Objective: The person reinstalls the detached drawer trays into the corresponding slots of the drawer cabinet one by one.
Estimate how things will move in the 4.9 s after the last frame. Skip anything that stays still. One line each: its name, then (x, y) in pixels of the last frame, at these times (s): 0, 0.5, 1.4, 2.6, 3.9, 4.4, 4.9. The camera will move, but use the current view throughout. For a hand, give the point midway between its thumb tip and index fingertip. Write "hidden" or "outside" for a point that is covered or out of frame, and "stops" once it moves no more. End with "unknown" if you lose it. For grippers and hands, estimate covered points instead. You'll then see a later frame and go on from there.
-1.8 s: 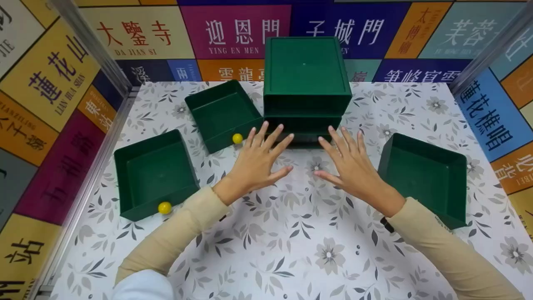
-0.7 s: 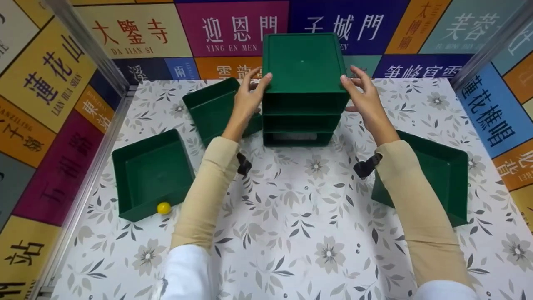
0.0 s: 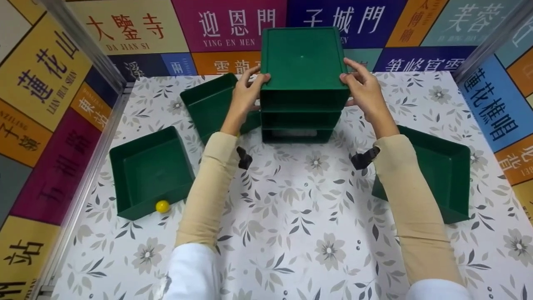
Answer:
green drawer cabinet: (302, 84) (305, 89) (308, 104) stops
left hand: (270, 67) (272, 71) (274, 87) (206, 119) (119, 179) (121, 181) (123, 183)
right hand: (349, 63) (353, 70) (358, 90) stops

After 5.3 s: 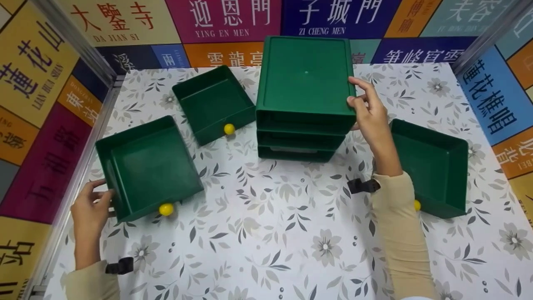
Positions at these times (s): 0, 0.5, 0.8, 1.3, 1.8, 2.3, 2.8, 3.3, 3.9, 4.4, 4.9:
green drawer tray with yellow knob: (150, 169) (177, 168) (199, 174) (222, 185) (235, 194) (270, 192) (292, 192) (294, 194) (296, 188) (296, 178) (297, 173)
left hand: (114, 180) (140, 179) (163, 182) (185, 191) (200, 197) (233, 190) (254, 186) (257, 186) (260, 180) (263, 164) (265, 155)

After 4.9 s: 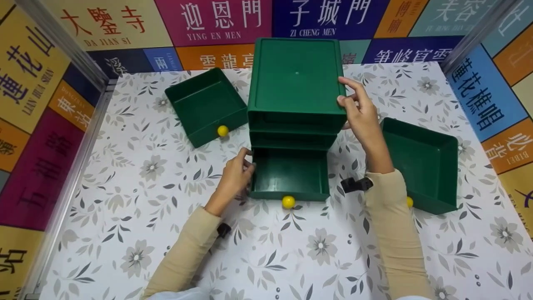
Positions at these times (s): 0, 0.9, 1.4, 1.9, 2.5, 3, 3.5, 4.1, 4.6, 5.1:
green drawer tray with yellow knob: (290, 172) (290, 172) (289, 171) (289, 171) (289, 167) (289, 162) (289, 159) stops
left hand: (259, 155) (283, 167) (302, 182) (302, 181) (301, 172) (301, 160) (301, 149) (302, 157) (295, 161) (294, 157)

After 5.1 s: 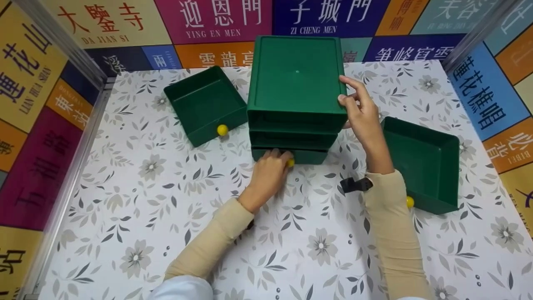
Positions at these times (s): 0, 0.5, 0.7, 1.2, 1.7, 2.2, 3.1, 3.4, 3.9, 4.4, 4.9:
green drawer tray with yellow knob: (206, 105) (206, 105) (206, 105) (206, 105) (206, 105) (206, 105) (206, 105) (206, 106) (206, 111) (202, 125) (203, 151)
left hand: (295, 156) (296, 155) (295, 155) (295, 154) (280, 155) (237, 143) (187, 118) (187, 121) (184, 125) (174, 139) (168, 168)

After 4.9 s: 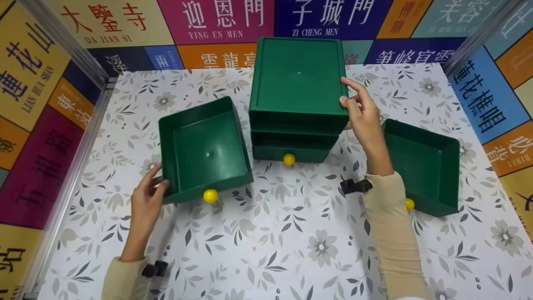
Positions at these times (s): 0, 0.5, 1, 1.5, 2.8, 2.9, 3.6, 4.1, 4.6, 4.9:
green drawer tray with yellow knob: (205, 151) (210, 174) (213, 183) (230, 187) (285, 185) (289, 186) (294, 179) (295, 171) (296, 165) (296, 161)
left hand: (169, 167) (170, 193) (173, 202) (189, 201) (243, 190) (246, 190) (253, 181) (255, 168) (257, 155) (258, 144)

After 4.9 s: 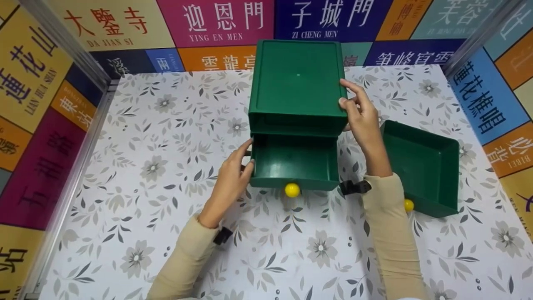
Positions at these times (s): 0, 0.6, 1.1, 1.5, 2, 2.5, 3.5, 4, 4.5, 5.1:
green drawer tray with yellow knob: (295, 162) (295, 159) (295, 159) (295, 159) (294, 158) (294, 155) (294, 149) (294, 146) stops
left hand: (258, 146) (262, 140) (297, 168) (298, 168) (296, 165) (297, 158) (299, 150) (298, 149) (298, 145) (297, 145)

